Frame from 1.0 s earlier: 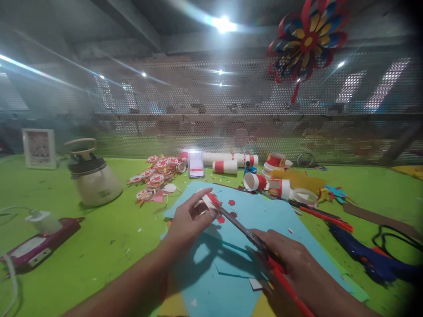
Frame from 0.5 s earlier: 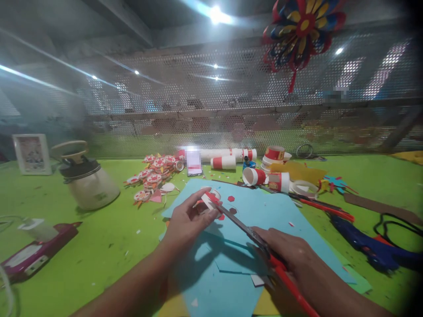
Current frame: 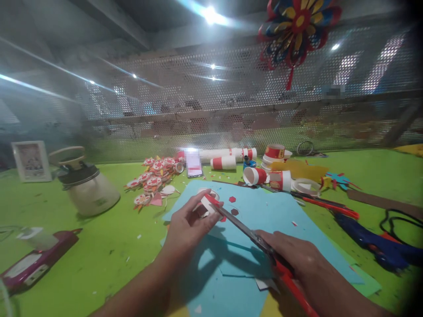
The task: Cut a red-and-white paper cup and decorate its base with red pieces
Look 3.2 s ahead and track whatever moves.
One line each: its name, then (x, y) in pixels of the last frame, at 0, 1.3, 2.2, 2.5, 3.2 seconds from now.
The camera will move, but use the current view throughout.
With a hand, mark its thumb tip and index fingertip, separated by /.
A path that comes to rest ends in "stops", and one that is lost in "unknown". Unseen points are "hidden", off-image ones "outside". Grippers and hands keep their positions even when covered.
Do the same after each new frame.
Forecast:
left hand: (220, 213)/(213, 191) (211, 206)/(211, 193) stops
right hand: (266, 268)/(254, 254) (273, 265)/(255, 243) (263, 270)/(262, 275) (258, 259)/(256, 269) (263, 266)/(264, 274)

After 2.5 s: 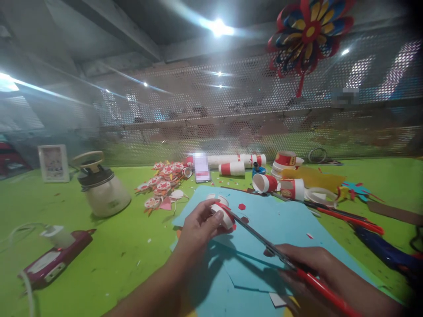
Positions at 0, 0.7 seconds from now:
right hand: (274, 272)/(271, 283) (280, 280)/(281, 289)

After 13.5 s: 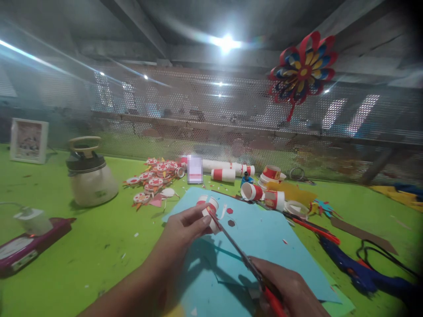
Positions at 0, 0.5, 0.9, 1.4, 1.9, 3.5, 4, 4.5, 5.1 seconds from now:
left hand: (215, 217)/(216, 206) (214, 215)/(215, 204) (213, 214)/(212, 202) (208, 211)/(210, 201) (213, 215)/(213, 206) (211, 213)/(214, 204) (213, 213)/(219, 207) stops

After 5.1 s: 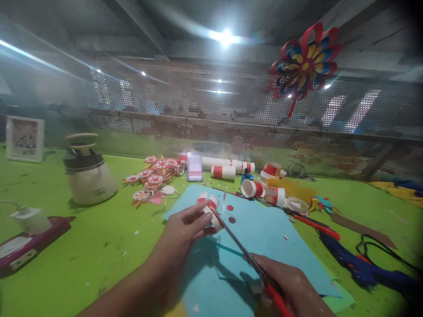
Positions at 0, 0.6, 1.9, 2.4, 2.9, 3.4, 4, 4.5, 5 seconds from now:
right hand: (258, 285)/(251, 288) (256, 289)/(240, 269) (257, 284)/(246, 279) (255, 288)/(245, 276) (256, 286)/(240, 264) (257, 287)/(245, 271) (258, 284)/(245, 275) (257, 284)/(240, 263) (258, 282)/(242, 261)

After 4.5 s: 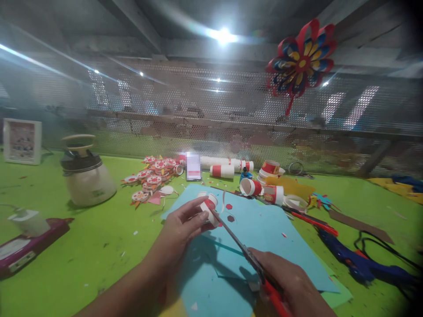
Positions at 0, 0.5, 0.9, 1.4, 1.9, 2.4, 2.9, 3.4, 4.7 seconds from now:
left hand: (211, 211)/(210, 198) (212, 213)/(207, 199) (214, 213)/(214, 200) (208, 208)/(210, 198) (213, 213)/(211, 199) (211, 212)/(209, 197) (212, 212)/(214, 204) (213, 215)/(215, 209) (214, 216)/(210, 200)
right hand: (255, 282)/(238, 261) (256, 279)/(240, 259) (254, 281)/(243, 271) (255, 277)/(240, 261) (254, 281)/(240, 263) (255, 280)/(244, 272) (257, 278)/(239, 252) (257, 279)/(241, 255) (263, 282)/(245, 257)

